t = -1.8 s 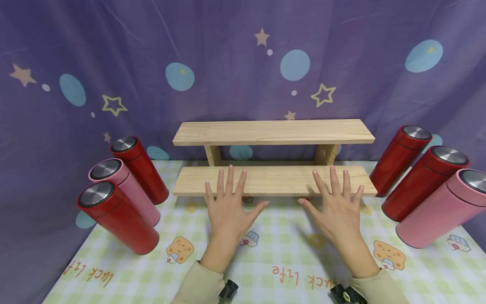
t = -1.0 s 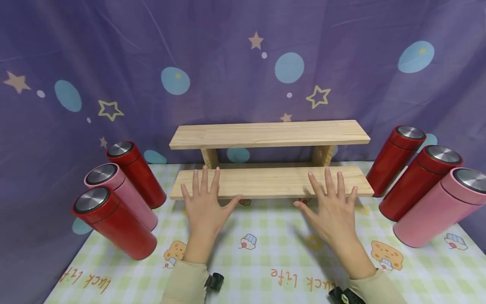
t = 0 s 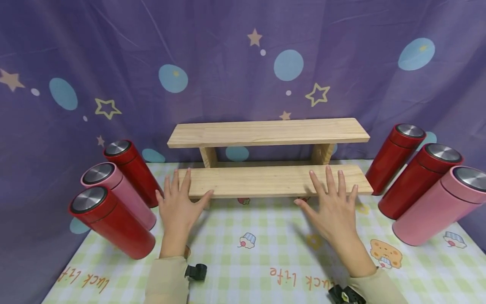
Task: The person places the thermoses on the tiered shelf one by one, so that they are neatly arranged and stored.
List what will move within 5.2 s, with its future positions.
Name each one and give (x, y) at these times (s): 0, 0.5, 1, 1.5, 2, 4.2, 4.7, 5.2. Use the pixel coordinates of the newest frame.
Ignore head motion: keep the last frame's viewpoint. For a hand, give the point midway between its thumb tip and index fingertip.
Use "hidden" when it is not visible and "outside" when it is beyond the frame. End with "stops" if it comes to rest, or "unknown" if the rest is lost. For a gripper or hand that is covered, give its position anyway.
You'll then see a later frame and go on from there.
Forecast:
pink thermos with steel cap: (441, 205) (441, 205) (441, 205) (441, 205) (441, 205) (441, 205) (429, 207) (429, 207)
left hand: (195, 180) (183, 180) (180, 182) (181, 184) unknown
right hand: (298, 186) (297, 186) (298, 184) (297, 183) (327, 200) unknown

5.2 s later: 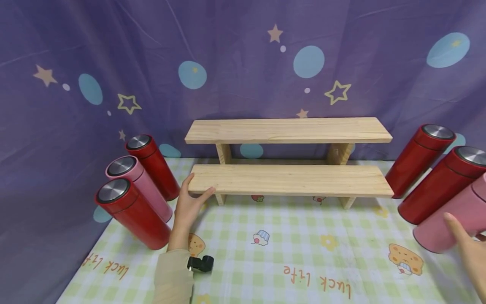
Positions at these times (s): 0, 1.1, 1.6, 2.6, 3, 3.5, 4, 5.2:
pink thermos with steel cap: (457, 214) (443, 201) (423, 187) (377, 149) (370, 135) (364, 121) (361, 101) (347, 78)
right hand: (459, 210) (435, 198) (408, 186) (364, 146) (359, 132) (353, 117) (351, 98) (339, 70)

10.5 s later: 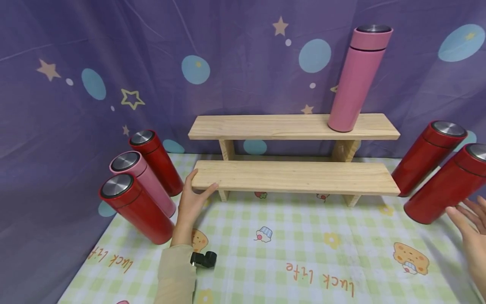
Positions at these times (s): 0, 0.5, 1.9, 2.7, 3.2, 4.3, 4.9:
red thermos with steel cap: (450, 182) (451, 183) (455, 185) (464, 190) hidden (392, 161) (361, 141)
right hand: (459, 205) (446, 195) (443, 191) (458, 187) unknown

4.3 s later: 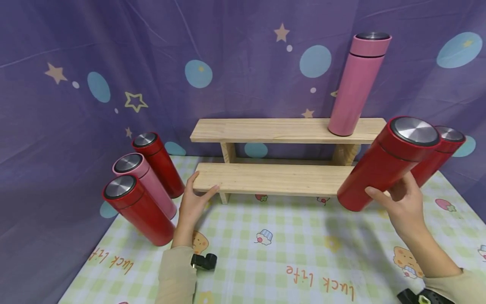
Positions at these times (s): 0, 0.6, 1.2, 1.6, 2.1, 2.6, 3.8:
red thermos with steel cap: (387, 164) (359, 144) (344, 117) (332, 101) (324, 90) (313, 83) (300, 84)
right hand: (369, 175) (344, 153) (329, 128) (321, 111) (314, 97) (303, 90) (294, 90)

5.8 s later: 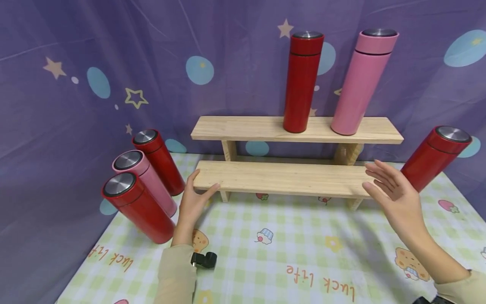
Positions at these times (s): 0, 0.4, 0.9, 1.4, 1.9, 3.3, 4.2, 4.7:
red thermos with steel cap: (433, 160) (433, 160) (433, 160) (433, 160) (433, 160) (435, 166) (445, 178) (435, 181)
right hand: (363, 173) (389, 188) (418, 191) (435, 186) (429, 174) (420, 171) (440, 182) (419, 188)

